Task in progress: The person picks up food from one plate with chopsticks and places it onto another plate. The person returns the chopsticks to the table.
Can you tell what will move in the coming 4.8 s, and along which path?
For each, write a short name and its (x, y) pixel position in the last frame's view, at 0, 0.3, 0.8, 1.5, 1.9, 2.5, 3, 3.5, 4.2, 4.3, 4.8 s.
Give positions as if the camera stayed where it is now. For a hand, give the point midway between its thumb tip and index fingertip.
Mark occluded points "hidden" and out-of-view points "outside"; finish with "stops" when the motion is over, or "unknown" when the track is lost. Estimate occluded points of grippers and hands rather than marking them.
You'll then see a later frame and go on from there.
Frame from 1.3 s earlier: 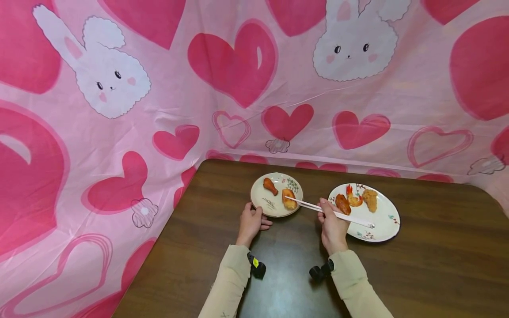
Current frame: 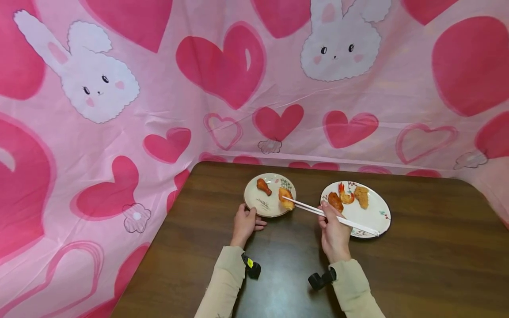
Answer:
pair of pale pink chopsticks: (328, 216) (333, 217) (342, 221) (372, 223) (386, 227) (401, 233) (409, 238) (412, 240) (392, 237) (389, 237) (377, 238)
golden chicken wing with brown spots: (286, 199) (289, 200) (297, 199) (324, 196) (337, 199) (350, 202) (357, 208) (361, 215) stops
right hand: (325, 203) (329, 204) (340, 207) (369, 208) (384, 212) (398, 218) (406, 222) (408, 223) (385, 221) (382, 222) (370, 225)

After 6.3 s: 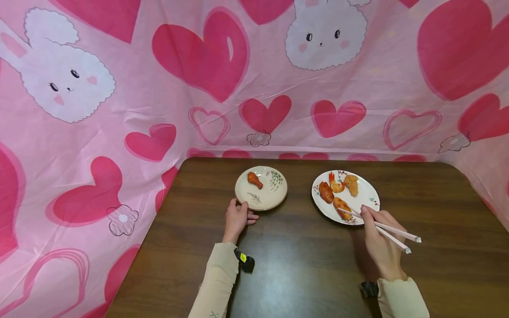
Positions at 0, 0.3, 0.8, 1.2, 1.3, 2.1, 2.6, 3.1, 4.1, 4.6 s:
pair of pale pink chopsticks: (373, 225) (373, 222) (370, 222) (371, 222) (371, 222) (368, 225) (346, 225) (331, 216) (292, 188) (283, 183)
right hand: (366, 209) (366, 207) (367, 205) (367, 206) (367, 206) (358, 208) (337, 210) (323, 203) (283, 179) (274, 175)

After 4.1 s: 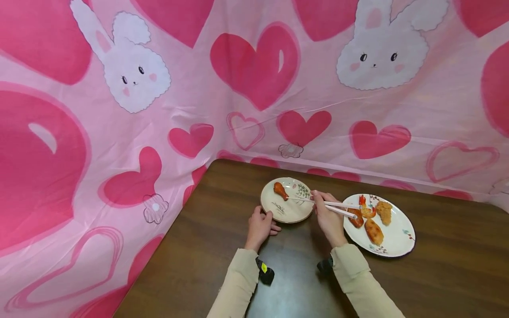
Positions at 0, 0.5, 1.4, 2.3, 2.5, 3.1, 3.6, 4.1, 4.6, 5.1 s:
pair of pale pink chopsticks: (322, 203) (313, 197) (308, 200) (310, 207) (314, 209) (321, 214) (321, 217) (327, 218) (332, 218) (336, 218)
reddish-brown chicken drumstick: (280, 191) (280, 191) (280, 191) (286, 196) (289, 198) (293, 203) (293, 203) (295, 203) (296, 202) (298, 198)
right hand: (314, 193) (304, 187) (300, 191) (300, 198) (304, 200) (312, 204) (314, 205) (319, 205) (323, 205) (328, 204)

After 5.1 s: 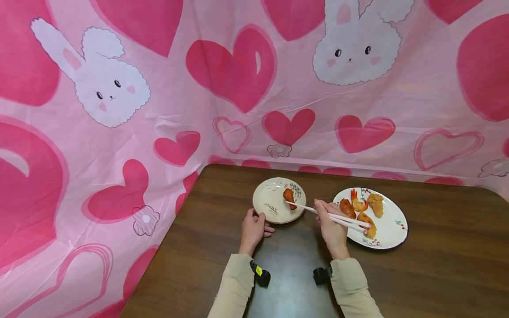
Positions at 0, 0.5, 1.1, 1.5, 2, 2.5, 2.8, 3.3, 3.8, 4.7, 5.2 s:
pair of pale pink chopsticks: (326, 215) (328, 215) (335, 215) (352, 218) (371, 220) (400, 230) (413, 237) (435, 247) (444, 257) (433, 257) (425, 255)
reddish-brown chicken drumstick: (289, 198) (289, 195) (294, 191) (307, 191) (323, 190) (346, 192) (358, 197) (378, 204) (388, 216) (390, 225) (390, 224)
right hand: (317, 201) (318, 201) (326, 200) (342, 202) (361, 203) (388, 210) (403, 216) (423, 224) (432, 236) (423, 238) (416, 237)

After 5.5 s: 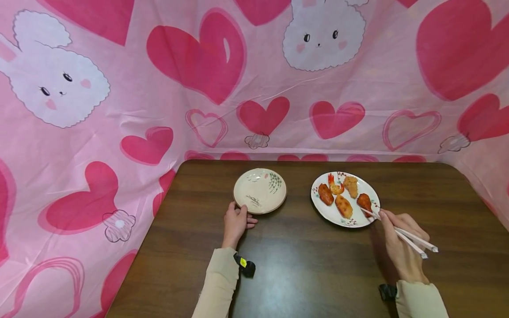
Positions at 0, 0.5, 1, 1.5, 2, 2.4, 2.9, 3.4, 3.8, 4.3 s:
pair of pale pink chopsticks: (394, 230) (395, 229) (397, 229) (399, 230) (402, 229) (397, 229) (355, 234) (330, 248) (313, 259) (308, 263)
right hand: (387, 213) (388, 213) (390, 211) (394, 212) (397, 211) (386, 209) (341, 218) unknown

